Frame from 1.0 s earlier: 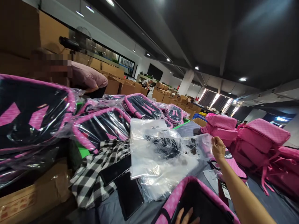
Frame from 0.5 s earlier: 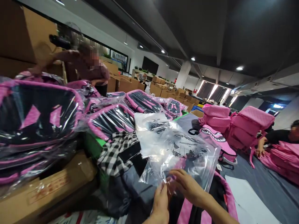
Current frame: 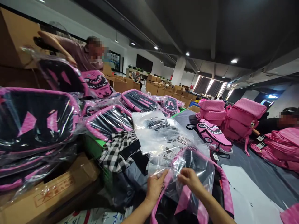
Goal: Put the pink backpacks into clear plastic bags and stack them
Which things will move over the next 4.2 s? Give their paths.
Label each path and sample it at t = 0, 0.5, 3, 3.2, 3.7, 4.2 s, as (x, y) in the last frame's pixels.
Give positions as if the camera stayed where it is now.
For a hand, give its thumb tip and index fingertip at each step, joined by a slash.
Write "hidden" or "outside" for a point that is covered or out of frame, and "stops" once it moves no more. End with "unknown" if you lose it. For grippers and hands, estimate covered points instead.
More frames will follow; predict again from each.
clear plastic bag: (182, 169) (179, 172) hidden hidden (198, 194) (192, 190)
pink and black backpack: (195, 194) (195, 194) hidden hidden (201, 184) (200, 177)
left hand: (168, 170)/(164, 179) (154, 161)/(158, 156) unknown
right hand: (175, 171)/(181, 176) (178, 179)/(174, 172) unknown

